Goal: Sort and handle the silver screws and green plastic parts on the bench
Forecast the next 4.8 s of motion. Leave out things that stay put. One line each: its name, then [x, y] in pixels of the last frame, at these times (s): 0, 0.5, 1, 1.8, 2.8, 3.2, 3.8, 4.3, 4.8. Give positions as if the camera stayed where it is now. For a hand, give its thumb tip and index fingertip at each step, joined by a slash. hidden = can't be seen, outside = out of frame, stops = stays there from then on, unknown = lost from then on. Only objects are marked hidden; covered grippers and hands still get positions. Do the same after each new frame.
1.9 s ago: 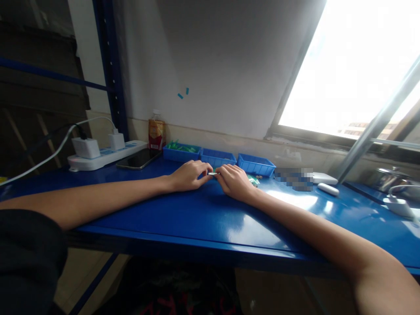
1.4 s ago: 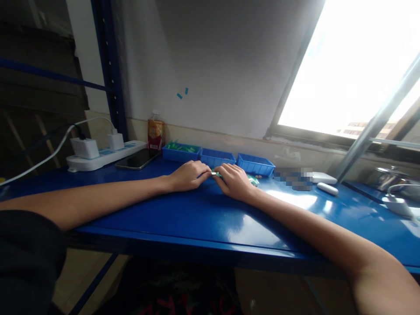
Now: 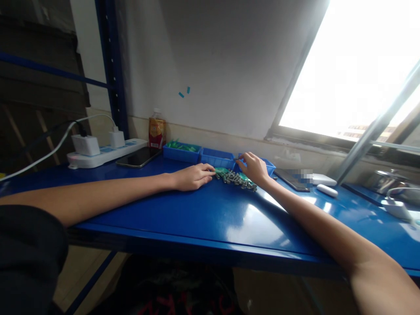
small green plastic bag: [220, 171] [221, 169] [217, 165] [213, 167] [213, 168] [211, 163] [214, 168] [208, 169] [216, 172]
left hand: [211, 179]/[217, 177] [212, 179]/[219, 172] [211, 174]/[217, 168] [211, 186]/[220, 188] [210, 160]/[211, 180] [209, 163]/[207, 166] [215, 182]/[214, 183] [206, 165]/[205, 170] [209, 182]/[215, 180]
right hand: [237, 161]/[240, 160] [232, 166]/[231, 164] [222, 166]/[221, 168] [218, 162]/[219, 179] [219, 171]/[216, 172] [218, 177]/[215, 172] [216, 174]/[214, 174] [213, 180]/[208, 170] [219, 168]/[220, 176]

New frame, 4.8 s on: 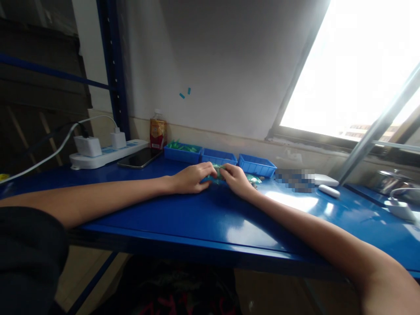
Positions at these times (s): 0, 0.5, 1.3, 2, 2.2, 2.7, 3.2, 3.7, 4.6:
left hand: [210, 182]/[215, 180] [212, 167]/[205, 176] [212, 163]/[212, 180] [214, 184]/[214, 182] [216, 181]/[213, 180] [214, 175]/[210, 179] [213, 191]/[210, 189] [214, 187]/[216, 188] [217, 177]/[211, 179]
right hand: [220, 169]/[221, 177] [212, 182]/[208, 175] [217, 175]/[211, 174] [217, 168]/[223, 181] [214, 176]/[220, 181] [210, 183]/[211, 175] [217, 167]/[218, 174] [214, 172]/[215, 175] [214, 166]/[216, 180]

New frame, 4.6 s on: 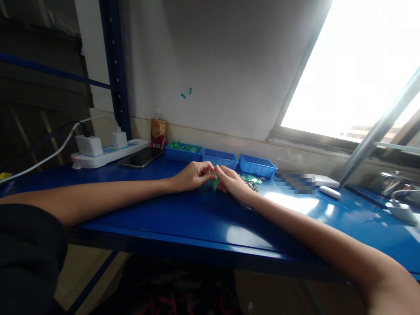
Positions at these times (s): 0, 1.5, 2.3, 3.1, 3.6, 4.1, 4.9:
small green plastic bag: [215, 180] [208, 172] [218, 167] [209, 174] [211, 182] [211, 171] [215, 173]
left hand: [218, 177]/[212, 179] [215, 162]/[208, 181] [220, 177]/[214, 180] [216, 176]/[211, 182] [216, 188]/[206, 188] [218, 183]/[213, 189] [218, 187]/[212, 188]
right hand: [215, 167]/[217, 180] [212, 184]/[208, 185] [222, 166]/[219, 172] [207, 188]/[215, 189] [215, 176]/[221, 188] [219, 173]/[216, 176] [214, 171]/[219, 184]

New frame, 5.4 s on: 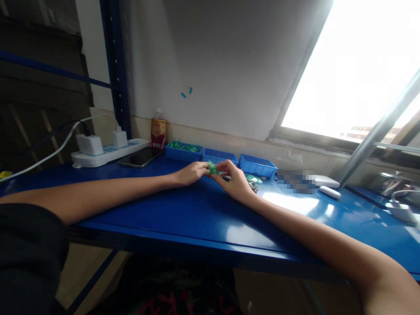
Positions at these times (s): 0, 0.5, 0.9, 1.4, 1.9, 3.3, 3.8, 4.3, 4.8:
small green plastic bag: [212, 168] [210, 171] [209, 168] [216, 180] [212, 169] [214, 164] [212, 162] [216, 166] [216, 168]
left hand: [215, 171]/[213, 177] [215, 169]/[209, 176] [211, 164]/[210, 168] [217, 190]/[216, 183] [211, 161]/[210, 174] [214, 171]/[210, 171] [213, 167]/[209, 168] [217, 173]/[211, 173] [217, 175]/[211, 175]
right hand: [213, 176]/[216, 170] [214, 179]/[209, 174] [210, 188]/[210, 188] [217, 169]/[220, 182] [218, 175]/[210, 169] [216, 170]/[218, 166] [214, 171]/[215, 168] [217, 169]/[220, 168] [218, 170]/[219, 168]

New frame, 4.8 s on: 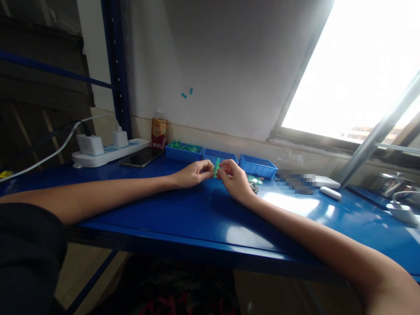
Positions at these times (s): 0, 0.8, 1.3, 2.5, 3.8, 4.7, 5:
small green plastic bag: [217, 168] [214, 173] [215, 174] [218, 172] [217, 170] [210, 174] [209, 173]
left hand: [217, 175]/[211, 175] [218, 175]/[212, 176] [217, 180]/[211, 180] [215, 183]/[216, 184] [217, 186]/[216, 175] [214, 162]/[209, 176] [214, 167]/[212, 171]
right hand: [218, 170]/[220, 168] [215, 171]/[218, 172] [214, 174]/[217, 175] [219, 165]/[218, 174] [215, 169]/[224, 179] [219, 183]/[206, 172] [217, 183]/[206, 172]

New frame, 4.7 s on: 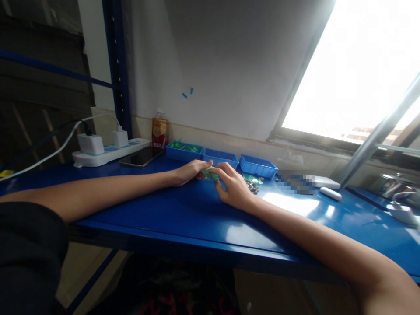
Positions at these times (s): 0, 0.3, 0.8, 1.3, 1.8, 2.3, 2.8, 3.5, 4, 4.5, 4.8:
small green plastic bag: [210, 174] [209, 172] [181, 134] [184, 146] stops
left hand: [214, 162]/[210, 176] [214, 167]/[212, 171] [182, 136]/[181, 133] [188, 161]/[190, 148] [187, 160]/[189, 151] [198, 166]/[200, 164] [206, 178]/[207, 178] stops
right hand: [219, 183]/[206, 171] [217, 183]/[206, 172] [214, 189]/[206, 188] [211, 188]/[206, 188] [214, 181]/[212, 175] [215, 181]/[212, 180] [214, 183]/[215, 173] [216, 184]/[215, 172] [218, 184]/[217, 171] stops

